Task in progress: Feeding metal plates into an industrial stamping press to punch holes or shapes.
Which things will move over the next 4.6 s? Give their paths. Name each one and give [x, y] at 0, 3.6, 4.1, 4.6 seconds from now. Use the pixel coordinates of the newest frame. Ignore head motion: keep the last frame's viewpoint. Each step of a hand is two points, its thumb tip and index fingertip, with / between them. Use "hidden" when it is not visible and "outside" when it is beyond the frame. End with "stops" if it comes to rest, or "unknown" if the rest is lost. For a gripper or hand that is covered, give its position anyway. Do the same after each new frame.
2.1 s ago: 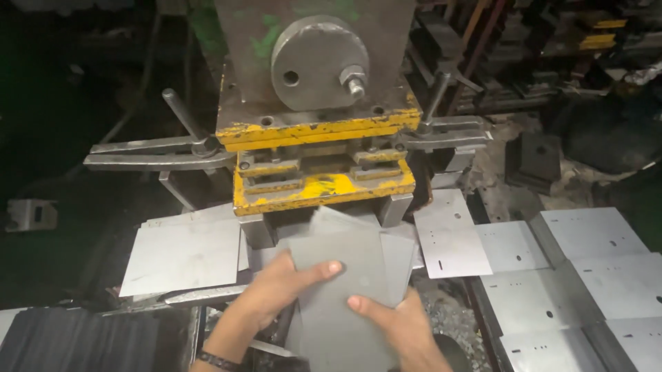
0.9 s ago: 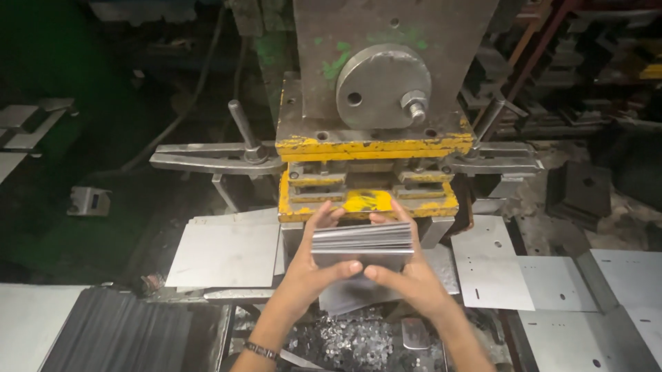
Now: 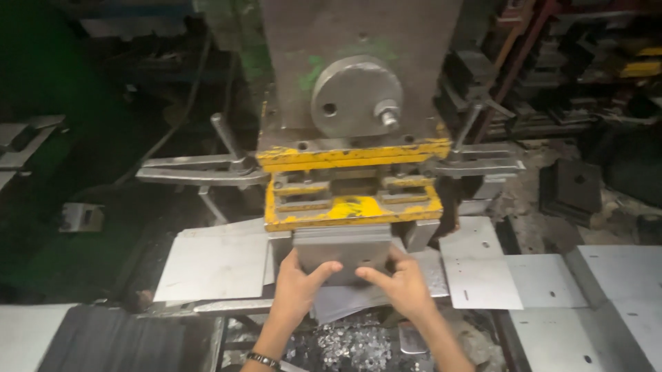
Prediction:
stack of punched metal plates: [345, 301] [345, 301] [363, 271] [367, 253]
left hand: [338, 265]/[326, 249] [515, 355]/[514, 348] [363, 231]/[342, 230] [356, 233]/[336, 230]
right hand: [361, 273]/[364, 255] [564, 359]/[604, 371] [448, 327]/[451, 322] [385, 251]/[372, 255]

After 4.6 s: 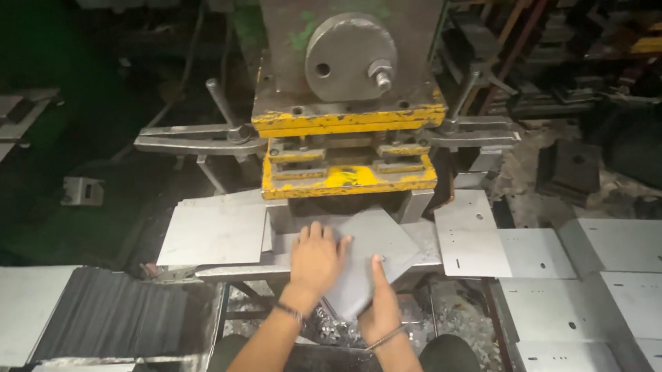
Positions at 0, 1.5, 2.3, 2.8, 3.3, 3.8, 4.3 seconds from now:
stack of punched metal plates: [362, 260] [373, 250] [375, 244] [375, 240] [377, 249] [378, 251] [380, 257]
left hand: [350, 243]/[331, 240] [358, 271]/[328, 226] [366, 269]/[338, 219] [367, 274]/[335, 223] [365, 267]/[352, 239] [369, 275]/[356, 241] [367, 276]/[351, 251]
right hand: [378, 260]/[366, 262] [372, 271]/[383, 231] [377, 268]/[401, 224] [381, 271]/[401, 220] [381, 266]/[386, 244] [379, 273]/[382, 254] [380, 279]/[385, 270]

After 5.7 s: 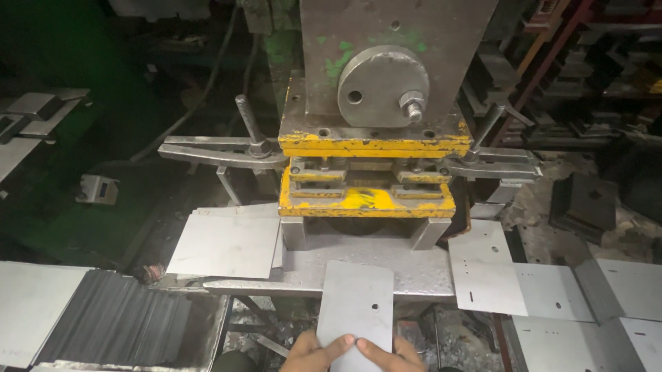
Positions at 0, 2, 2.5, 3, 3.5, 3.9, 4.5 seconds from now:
stack of punched metal plates: [356, 312] hidden [353, 304] [364, 251] [370, 237] [369, 237] [373, 254]

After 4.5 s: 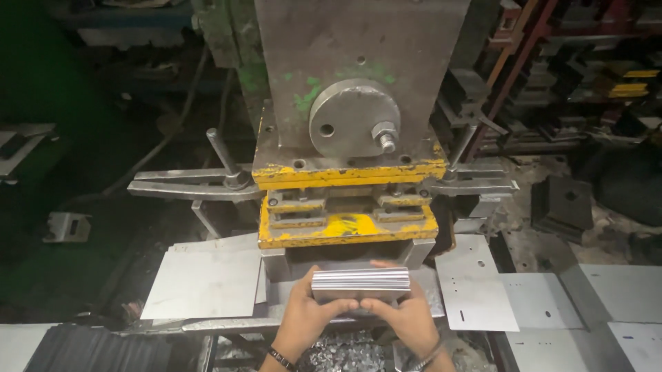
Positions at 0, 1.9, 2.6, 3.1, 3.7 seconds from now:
stack of punched metal plates: [361, 285] [443, 367] [617, 362] [607, 359] [594, 346]
left hand: [356, 305]/[343, 279] outside outside [562, 352]/[564, 358] [572, 344]/[559, 346]
right hand: [366, 302]/[373, 275] outside [647, 370]/outside outside outside

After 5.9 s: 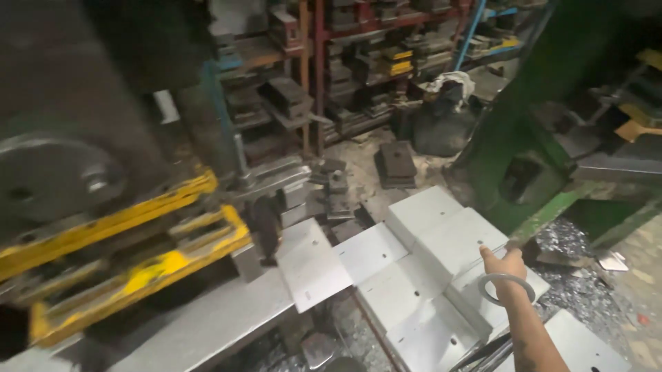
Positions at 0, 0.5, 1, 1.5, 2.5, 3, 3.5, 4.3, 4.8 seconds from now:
stack of punched metal plates: [461, 242] [424, 248] [367, 285] [366, 274] [359, 280] [341, 325] [341, 325] [341, 325] hidden
right hand: [481, 247]/[509, 253] [448, 249]/[469, 246] [406, 253]/[412, 248] [398, 262]/[399, 258] [388, 243]/[400, 251] [385, 250]/[404, 251] outside outside outside

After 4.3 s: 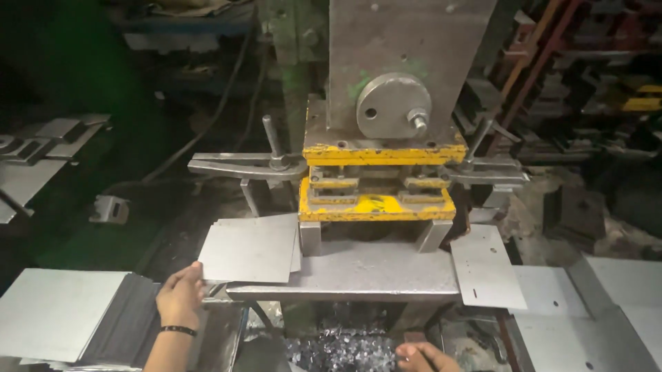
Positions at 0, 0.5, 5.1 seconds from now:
single flat metal plate: [248, 251] [296, 262] [380, 249]
left hand: [200, 266]/[201, 268] [232, 283]/[241, 278] [330, 319]/[337, 310]
right hand: [410, 346]/[406, 347] [384, 337]/[377, 329] [384, 287]/[383, 293]

